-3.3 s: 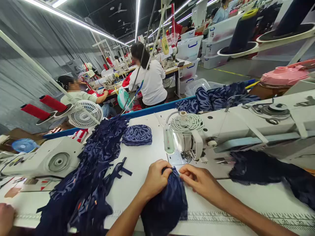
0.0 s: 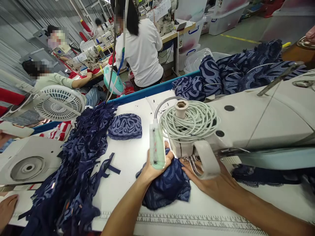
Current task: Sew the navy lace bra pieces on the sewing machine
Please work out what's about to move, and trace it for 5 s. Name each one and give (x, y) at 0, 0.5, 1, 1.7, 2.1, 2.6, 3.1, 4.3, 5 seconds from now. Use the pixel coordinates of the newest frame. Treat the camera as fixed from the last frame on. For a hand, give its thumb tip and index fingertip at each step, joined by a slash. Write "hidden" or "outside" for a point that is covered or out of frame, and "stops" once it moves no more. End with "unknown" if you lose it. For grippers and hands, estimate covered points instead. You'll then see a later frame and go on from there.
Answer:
navy lace bra cups: (166, 185) (167, 183) (167, 183) (166, 179) (164, 181) (157, 186) (176, 210) (190, 200) (120, 165)
left hand: (171, 152)/(167, 154) (170, 152)/(165, 152) (170, 154)/(170, 154) (171, 151)/(171, 148) (168, 154)/(168, 155) (196, 188)/(189, 181) unknown

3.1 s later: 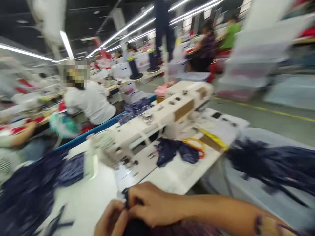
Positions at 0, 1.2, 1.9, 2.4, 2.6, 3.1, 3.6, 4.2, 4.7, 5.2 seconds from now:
navy lace bra cups: (132, 220) (137, 205) (72, 218) (66, 204) stops
navy lace bra band: (176, 152) (176, 152) (176, 152) (161, 167) (150, 183) (131, 177) (129, 186) (132, 186) stops
right hand: (129, 219)/(132, 213) (120, 196)/(123, 195) (147, 167)/(143, 167) (142, 193)/(135, 194) (148, 179)/(139, 169) (147, 183)/(134, 185) (143, 189)/(133, 188) (142, 187)/(132, 189) (144, 190)/(136, 189) (143, 188)/(135, 185)

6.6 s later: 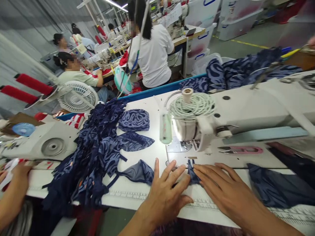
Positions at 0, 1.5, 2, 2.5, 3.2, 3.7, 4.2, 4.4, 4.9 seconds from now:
navy lace bra cups: (125, 144) (125, 144) (125, 144) (122, 139) (126, 141) (130, 152) (134, 165) (133, 164) (130, 170)
navy lace bra band: (192, 172) (195, 173) (195, 170) (176, 162) (203, 180) stops
left hand: (185, 193)/(185, 174) (187, 164)/(188, 154) (186, 162)/(186, 151) (125, 132)/(128, 128) (118, 149)/(113, 135) unknown
right hand: (206, 183)/(194, 173) (200, 165)/(191, 166) (206, 164)/(193, 166) (175, 177)/(169, 176) (134, 145)/(115, 140) (122, 211)/(103, 203) (149, 156)/(155, 160) (145, 162)/(154, 167) (151, 165)/(154, 156)

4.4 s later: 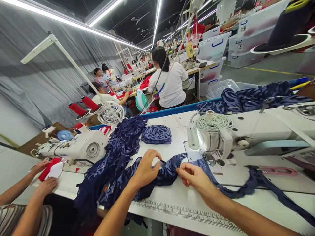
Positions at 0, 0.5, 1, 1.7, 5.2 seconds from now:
navy lace bra cups: (160, 172) (157, 177) (165, 174) (179, 192) hidden
navy lace bra band: (231, 191) (231, 191) (231, 191) (254, 181) hidden
left hand: (162, 168)/(167, 165) (169, 160)/(171, 164) (178, 162)/(180, 165) (202, 173)/(201, 174) unknown
right hand: (175, 168)/(182, 176) (180, 172)/(181, 166) (178, 177)/(178, 180) (222, 191)/(211, 185) unknown

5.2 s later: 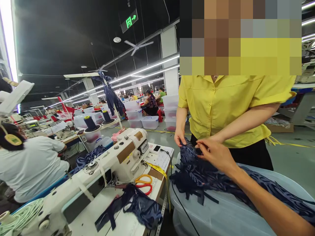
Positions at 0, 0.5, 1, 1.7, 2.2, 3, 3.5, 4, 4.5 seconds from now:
navy lace bra with band: (191, 157) (186, 162) (185, 198) outside outside hidden hidden outside hidden
right hand: (196, 144)/(194, 144) (185, 140)/(185, 139) (178, 179)/(177, 180) outside outside unknown

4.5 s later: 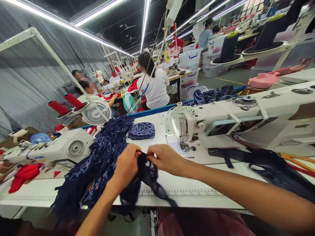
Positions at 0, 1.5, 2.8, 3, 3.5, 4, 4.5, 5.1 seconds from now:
navy lace bra with band: (143, 174) (179, 170) (183, 170) (182, 170) (183, 168) (182, 167) (177, 167) (173, 162)
left hand: (140, 154)/(144, 157) (184, 163)/(184, 155) (182, 157)/(186, 151) (183, 156)/(186, 150) (183, 156)/(185, 151) (178, 154)/(184, 152) (178, 158)/(184, 156) (175, 152)/(182, 150)
right hand: (151, 160)/(152, 163) (191, 158)/(184, 157) (196, 160)/(185, 154) (195, 160)/(185, 154) (194, 157)/(186, 154) (195, 155)/(189, 157) (197, 159)/(186, 154) (197, 163)/(185, 154)

